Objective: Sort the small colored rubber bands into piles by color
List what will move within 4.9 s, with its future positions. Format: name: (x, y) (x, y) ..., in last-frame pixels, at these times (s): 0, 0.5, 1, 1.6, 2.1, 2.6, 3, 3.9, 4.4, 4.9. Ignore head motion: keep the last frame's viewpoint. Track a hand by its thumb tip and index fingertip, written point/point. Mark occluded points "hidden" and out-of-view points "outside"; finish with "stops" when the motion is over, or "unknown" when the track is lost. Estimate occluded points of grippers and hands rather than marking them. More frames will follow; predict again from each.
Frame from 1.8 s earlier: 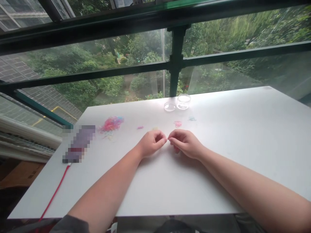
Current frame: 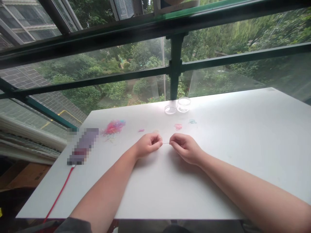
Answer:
small pinkish-purple rubber band: (166, 143) (164, 141) (139, 130) (141, 130) hidden hidden hidden hidden hidden hidden
left hand: (164, 145)/(160, 146) (161, 142)/(159, 143) (137, 130)/(138, 132) (137, 128)/(140, 127) (155, 138)/(155, 138) (153, 133)/(153, 134) (153, 131)/(155, 132) (156, 132)/(159, 130) (154, 134)/(157, 128) (153, 133)/(155, 127)

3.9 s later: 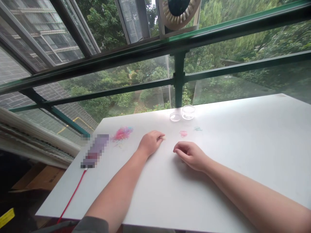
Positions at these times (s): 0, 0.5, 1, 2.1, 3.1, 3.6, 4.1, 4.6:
small yellow rubber band: hidden hidden hidden (125, 148) (173, 143) (174, 148) stops
left hand: (162, 139)/(165, 137) (160, 140)/(163, 135) (159, 140)/(161, 134) (125, 149)/(126, 150) (173, 143)/(173, 143) (172, 150)/(172, 151) stops
right hand: (177, 151)/(176, 156) (177, 151)/(177, 155) (177, 151)/(177, 155) (176, 153)/(176, 156) (178, 144)/(178, 142) (178, 150)/(177, 151) stops

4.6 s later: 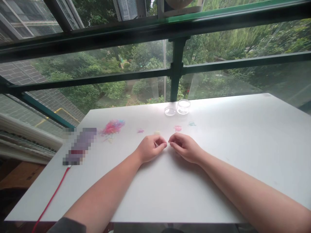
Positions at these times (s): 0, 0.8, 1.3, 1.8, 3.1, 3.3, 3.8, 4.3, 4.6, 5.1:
left hand: (166, 145)/(166, 147) (166, 144)/(166, 145) (156, 137)/(156, 138) (165, 147)/(164, 147) (165, 149)/(164, 149) (164, 149)/(164, 149) (166, 148)/(164, 145) (167, 150)/(163, 148) (166, 151)/(163, 149) (166, 148)/(166, 146)

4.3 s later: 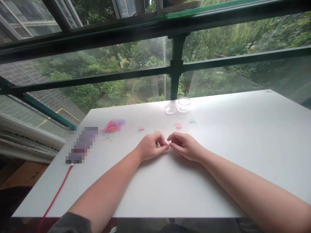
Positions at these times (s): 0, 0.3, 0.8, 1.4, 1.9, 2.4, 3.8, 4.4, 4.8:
small yellow rubber band: (169, 146) (168, 146) (169, 143) (169, 143) (169, 142) (169, 144) (157, 127) (158, 131) hidden
left hand: (167, 148)/(164, 146) (167, 148)/(163, 147) (167, 145)/(167, 144) (166, 144)/(167, 145) (165, 144)/(166, 146) (165, 145)/(167, 147) (154, 128)/(158, 126) (160, 133)/(157, 121) (159, 131)/(160, 124)

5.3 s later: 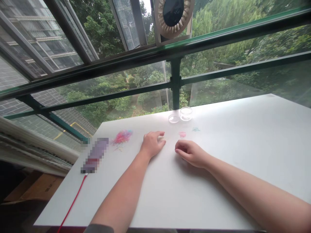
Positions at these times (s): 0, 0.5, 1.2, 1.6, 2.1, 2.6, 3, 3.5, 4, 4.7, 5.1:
small yellow rubber band: hidden hidden hidden hidden (119, 149) (163, 144) (172, 151) (173, 153) stops
left hand: (164, 141)/(165, 135) (118, 137)/(120, 134) (119, 150)/(120, 149) (119, 153)/(121, 148) (118, 150)/(119, 150) (162, 145)/(160, 143) (172, 152)/(169, 150) (174, 155)/(172, 153) (174, 156)/(172, 153) (174, 156)/(172, 153) (174, 156)/(173, 155)

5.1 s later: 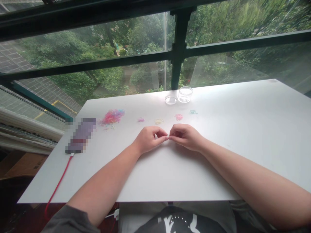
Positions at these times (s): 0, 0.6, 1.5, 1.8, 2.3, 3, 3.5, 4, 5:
small yellow rubber band: (169, 137) (166, 135) (168, 136) (168, 136) (167, 132) (165, 129) (157, 124) (157, 121) (158, 121)
left hand: (168, 138)/(167, 137) (165, 136)/(164, 137) (164, 138)/(166, 138) (164, 138)/(165, 138) (162, 134)/(163, 136) (157, 130)/(156, 132) (154, 125)/(155, 126) (154, 120)/(155, 120) (116, 122)/(118, 121)
right hand: (171, 138)/(173, 139) (171, 139)/(168, 138) (172, 136)/(172, 138) (172, 136)/(173, 138) (173, 133)/(174, 136) (174, 130)/(175, 133) (173, 132)/(173, 135) stops

